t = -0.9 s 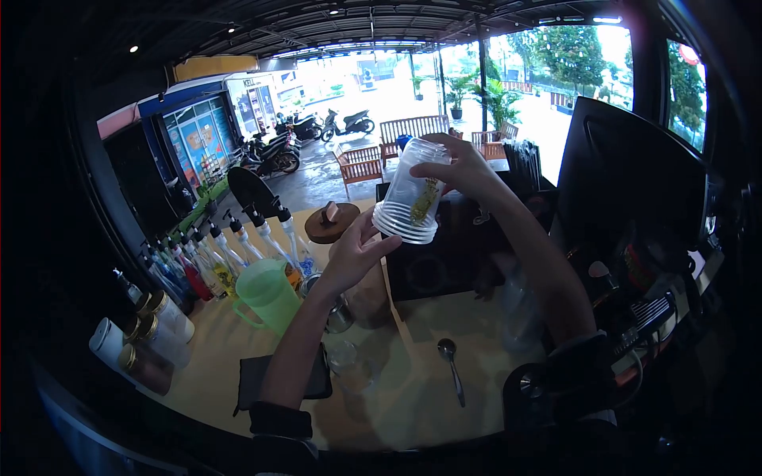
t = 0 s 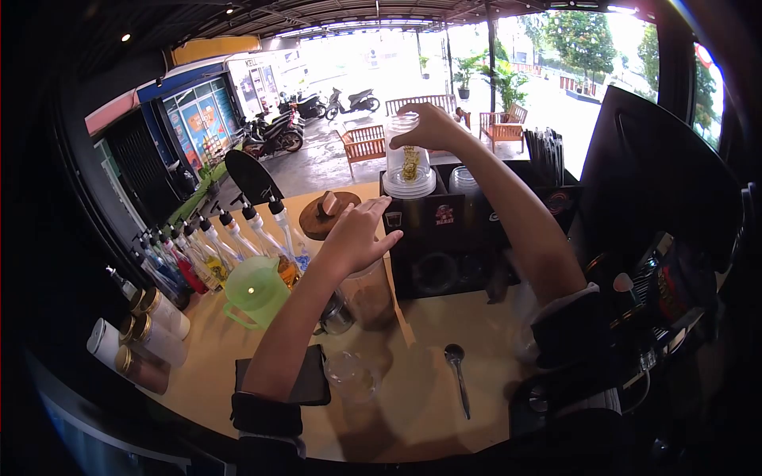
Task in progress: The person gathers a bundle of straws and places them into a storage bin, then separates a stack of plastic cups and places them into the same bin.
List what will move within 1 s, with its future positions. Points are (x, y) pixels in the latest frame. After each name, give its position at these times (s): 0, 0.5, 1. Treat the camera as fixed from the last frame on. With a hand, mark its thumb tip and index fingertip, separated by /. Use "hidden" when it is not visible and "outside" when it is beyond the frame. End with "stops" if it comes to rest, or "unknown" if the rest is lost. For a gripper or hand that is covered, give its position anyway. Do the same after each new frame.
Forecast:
stack of clear plastic cups: (407, 157) (408, 184) (406, 185)
left hand: (398, 231)/(385, 195) (396, 238)/(385, 196) (395, 250)/(381, 201)
right hand: (393, 143)/(399, 108) (398, 184)/(401, 146) (395, 188)/(407, 147)

